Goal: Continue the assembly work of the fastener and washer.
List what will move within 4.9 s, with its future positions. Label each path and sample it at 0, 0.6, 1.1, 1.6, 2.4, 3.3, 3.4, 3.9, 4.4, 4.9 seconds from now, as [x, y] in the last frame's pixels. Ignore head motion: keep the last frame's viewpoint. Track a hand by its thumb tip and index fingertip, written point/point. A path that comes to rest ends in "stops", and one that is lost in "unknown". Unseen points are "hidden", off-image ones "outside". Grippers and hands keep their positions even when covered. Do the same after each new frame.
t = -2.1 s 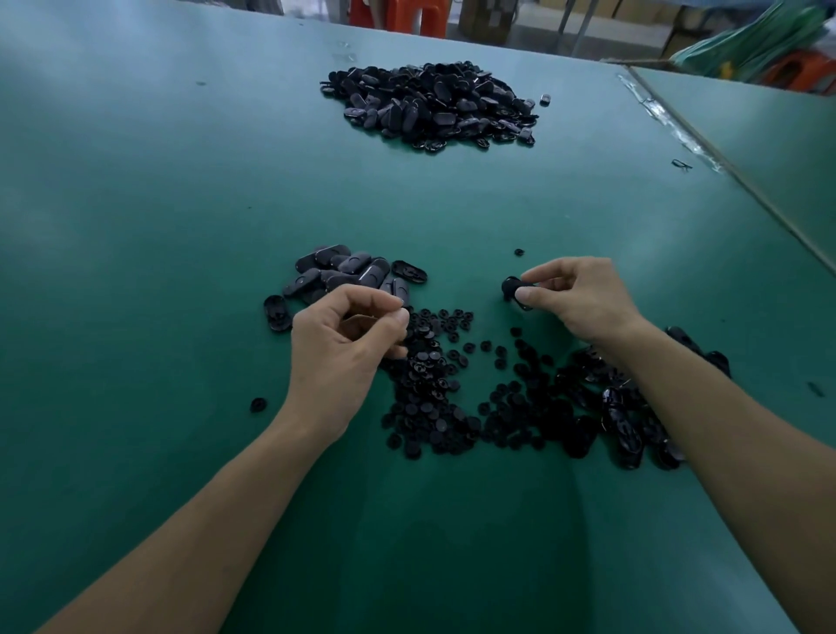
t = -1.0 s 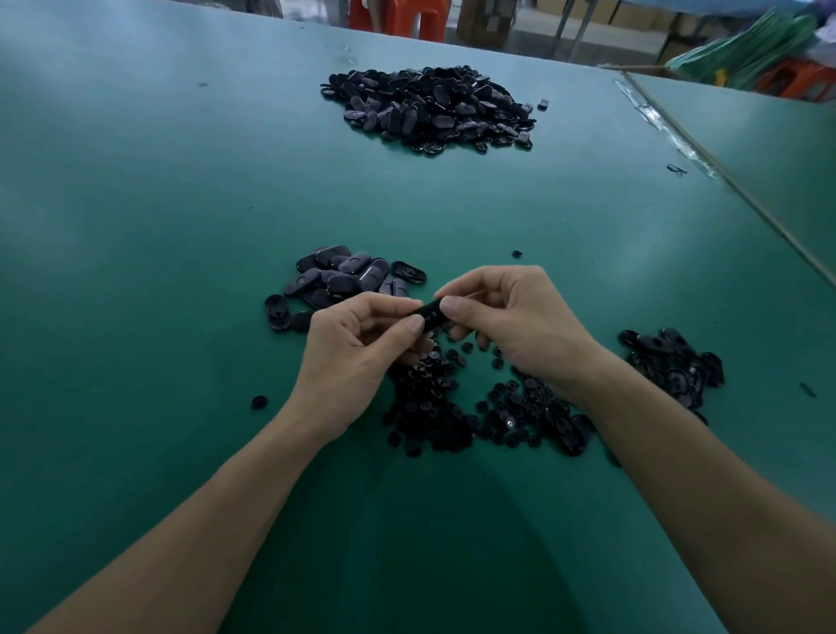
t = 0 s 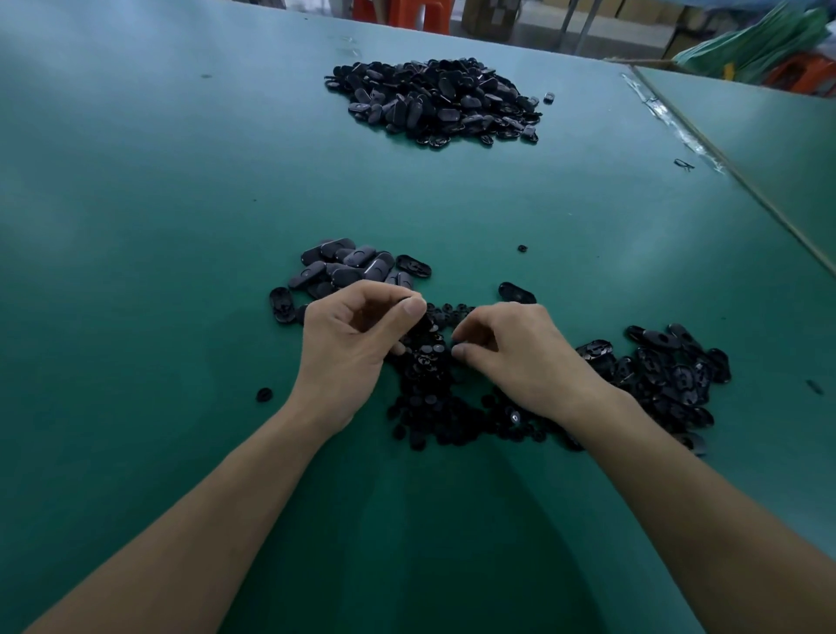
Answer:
left hand: [420, 301]/[418, 298] [413, 304]/[407, 286] [410, 304]/[409, 286] [414, 312]/[412, 295] [416, 315]/[415, 295] [419, 321]/[418, 298] stops
right hand: [452, 343]/[452, 337] [479, 328]/[461, 326] [481, 313]/[477, 324] [444, 312]/[446, 316] [441, 313]/[442, 301] [436, 313]/[434, 306] [438, 312]/[431, 309] [438, 309]/[438, 304] [436, 310]/[433, 304] [434, 311]/[429, 307]

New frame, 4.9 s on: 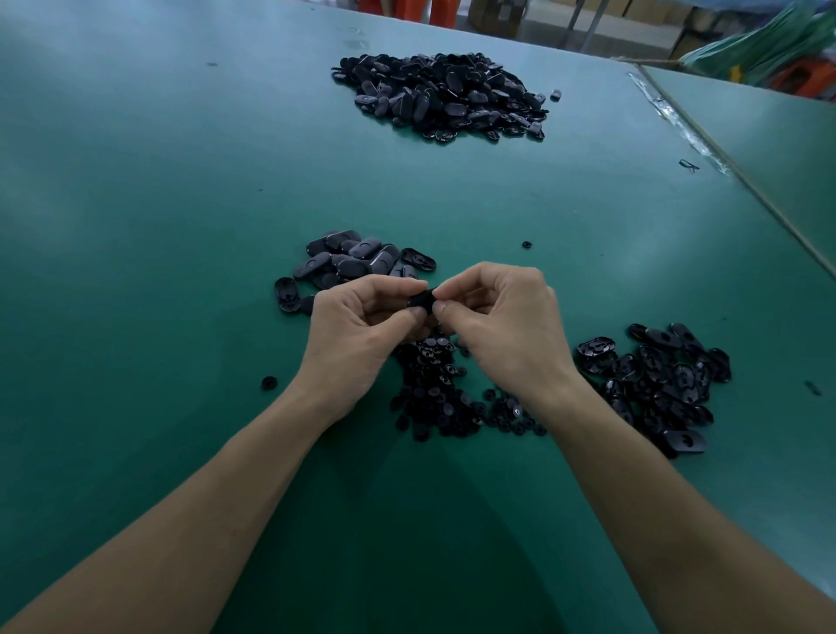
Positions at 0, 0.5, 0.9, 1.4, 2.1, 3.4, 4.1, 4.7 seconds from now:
black oval plastic fastener: [422, 301] [413, 298] [427, 304] [432, 310] [374, 266] hidden hidden hidden
black oval plastic fastener: hidden hidden hidden hidden [523, 292] [436, 304] [427, 297] [426, 294]
left hand: [419, 314]/[426, 289] [426, 306]/[422, 289] [429, 313]/[425, 288] [437, 323]/[434, 299] [381, 282]/[373, 252] [414, 302]/[419, 292] [410, 298]/[412, 282] [412, 302]/[416, 284]
right hand: [440, 305]/[436, 301] [435, 308]/[422, 295] [442, 307]/[438, 297] [444, 315]/[448, 311] [520, 297]/[507, 278] [471, 303]/[462, 297] [476, 312]/[463, 312] [479, 332]/[473, 337]

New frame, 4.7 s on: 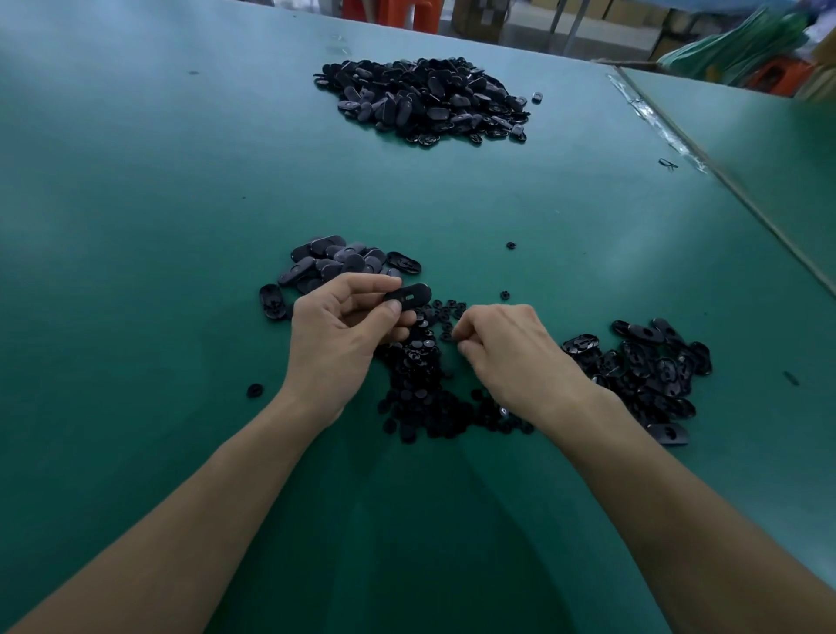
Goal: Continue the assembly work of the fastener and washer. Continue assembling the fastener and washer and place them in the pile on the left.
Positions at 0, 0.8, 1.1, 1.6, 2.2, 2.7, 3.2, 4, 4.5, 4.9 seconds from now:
black oval plastic fastener: [409, 297] [403, 309] [409, 311] [414, 306] [401, 308] [399, 305] [413, 314] [407, 330] [342, 265] hidden
left hand: [396, 305]/[399, 287] [409, 317]/[415, 301] [407, 319]/[412, 300] [403, 317]/[408, 297] [410, 322]/[408, 302] [410, 312]/[410, 297] [411, 320]/[407, 294] [414, 345]/[415, 320] [358, 282]/[335, 245] [375, 294]/[343, 238]
right hand: [463, 333]/[458, 338] [415, 297]/[395, 292] [428, 303]/[416, 298] [436, 309]/[424, 308] [423, 308]/[410, 302] [420, 309]/[410, 296] [429, 320]/[418, 305] [436, 335]/[422, 320] [546, 343]/[554, 307] [586, 362]/[572, 347]

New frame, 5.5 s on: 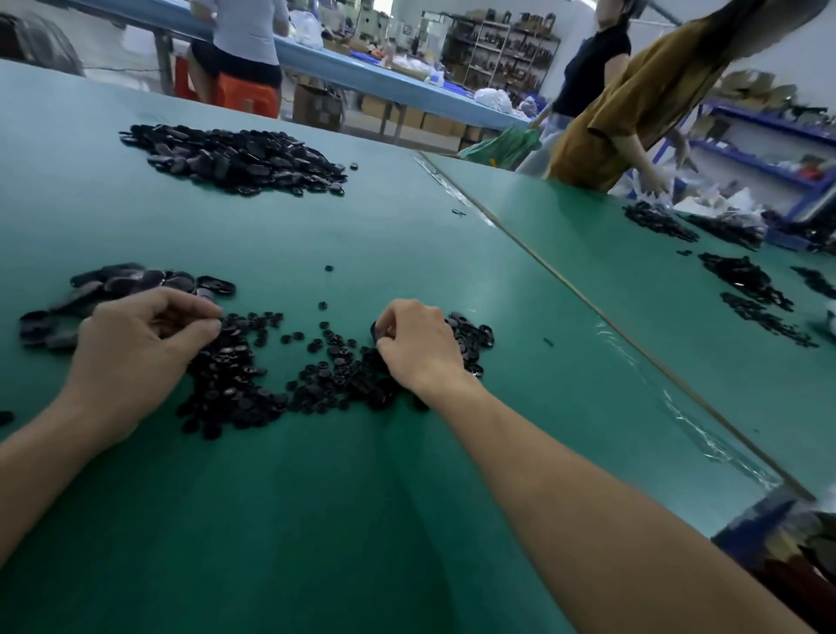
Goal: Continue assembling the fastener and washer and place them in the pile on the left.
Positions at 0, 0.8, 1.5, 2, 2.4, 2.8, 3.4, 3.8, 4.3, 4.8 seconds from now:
black oval plastic fastener: [379, 332] [286, 342] [254, 324] [229, 318] [232, 309] [242, 316] [243, 315] [246, 321] [267, 327] [269, 329]
left hand: [216, 318]/[210, 306] [263, 312]/[255, 326] [240, 331]/[249, 315] [247, 324]/[248, 301] [242, 313]/[229, 304] [240, 316]/[233, 301] [240, 319]/[238, 300] [241, 323]/[241, 308] [259, 334]/[259, 313] [259, 337]/[259, 318]
right hand: [395, 336]/[378, 327] [293, 337]/[283, 327] [310, 360]/[322, 346] [317, 351]/[321, 346] [310, 342]/[314, 350] [314, 346]/[317, 343] [314, 348]/[312, 353] [325, 338]/[319, 346] [305, 331]/[291, 320] [289, 343]/[290, 327]

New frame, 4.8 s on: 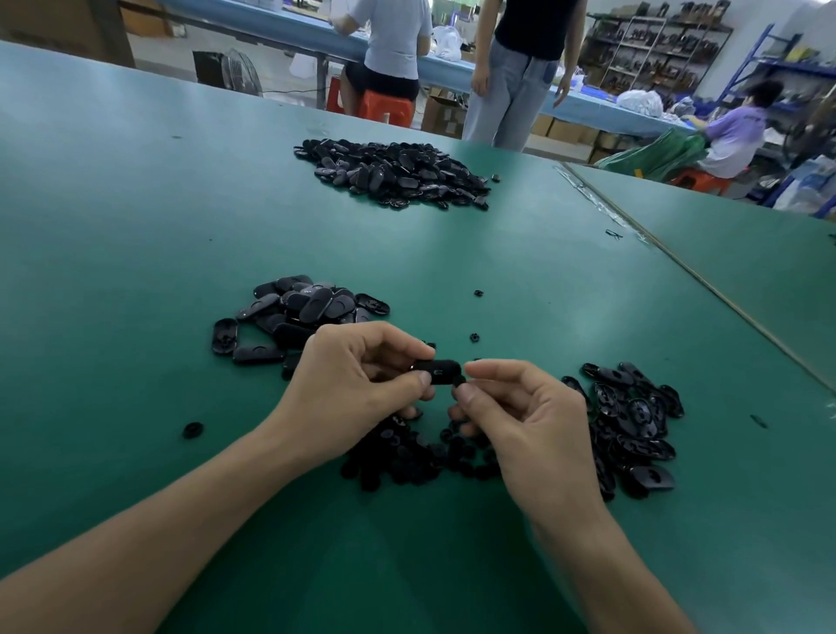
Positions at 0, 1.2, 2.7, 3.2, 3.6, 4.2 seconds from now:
black oval plastic fastener: [438, 371] [435, 372] [437, 378] [417, 371] [436, 379] [435, 391]
left hand: [424, 377]/[430, 358] [425, 376]/[430, 356] [433, 388]/[442, 371] [426, 382]/[432, 364] [431, 386]/[437, 359] [435, 403]/[440, 378]
right hand: [457, 390]/[463, 374] [472, 391]/[460, 370] [445, 386]/[445, 382] [432, 390]/[426, 369] [440, 391]/[440, 361] [444, 402]/[447, 397]

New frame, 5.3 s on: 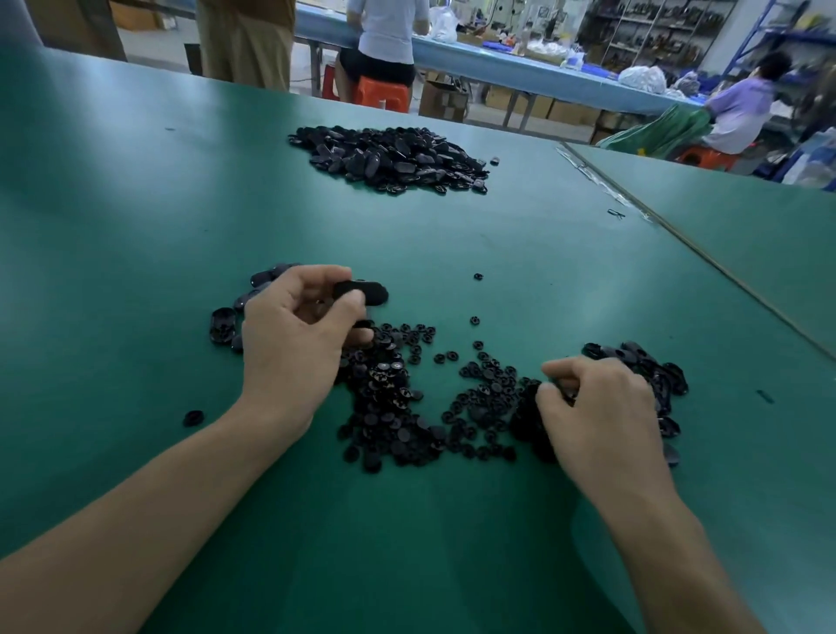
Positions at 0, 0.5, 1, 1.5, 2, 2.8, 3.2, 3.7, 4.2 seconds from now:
black oval plastic fastener: [361, 293] [362, 307] [335, 315] hidden hidden hidden hidden hidden hidden
black oval plastic fastener: hidden [560, 393] [458, 368] [447, 360] [448, 360] [417, 340] [419, 334] [429, 347] [430, 354]
left hand: [353, 295]/[350, 279] [345, 301]/[343, 274] [455, 375]/[450, 345] [436, 357]/[436, 341] [439, 362]/[439, 351] [423, 340]/[416, 312] [407, 325]/[412, 315] [421, 348]/[421, 333] [430, 358]/[426, 343]
right hand: [546, 382]/[543, 363] [534, 383]/[532, 386] [467, 363]/[451, 363] [459, 371]/[459, 369] [466, 365]/[469, 352] [454, 391]/[448, 386] [468, 370]/[458, 358] [455, 369]/[445, 357] [454, 364]/[448, 357]

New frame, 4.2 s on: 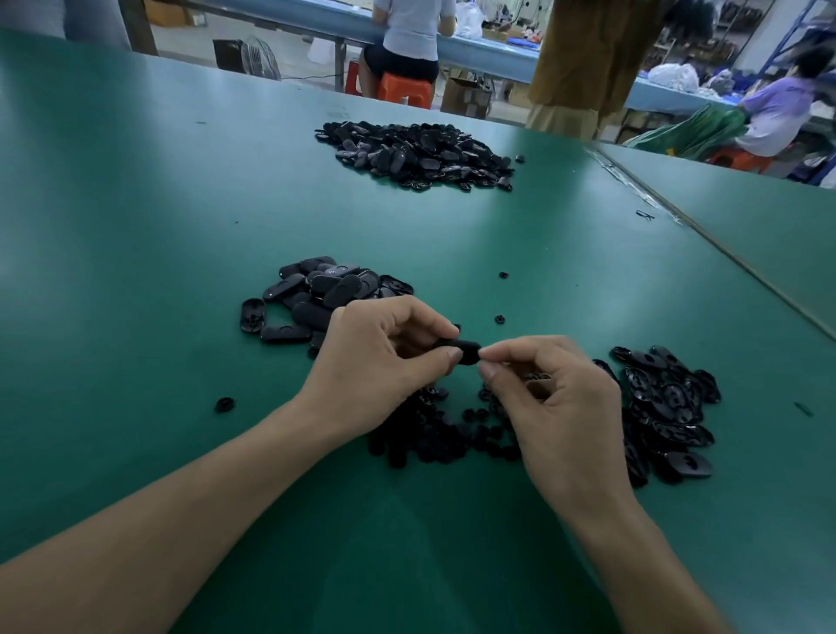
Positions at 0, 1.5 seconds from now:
right hand: [483, 362]/[478, 354] [471, 367]/[459, 350]

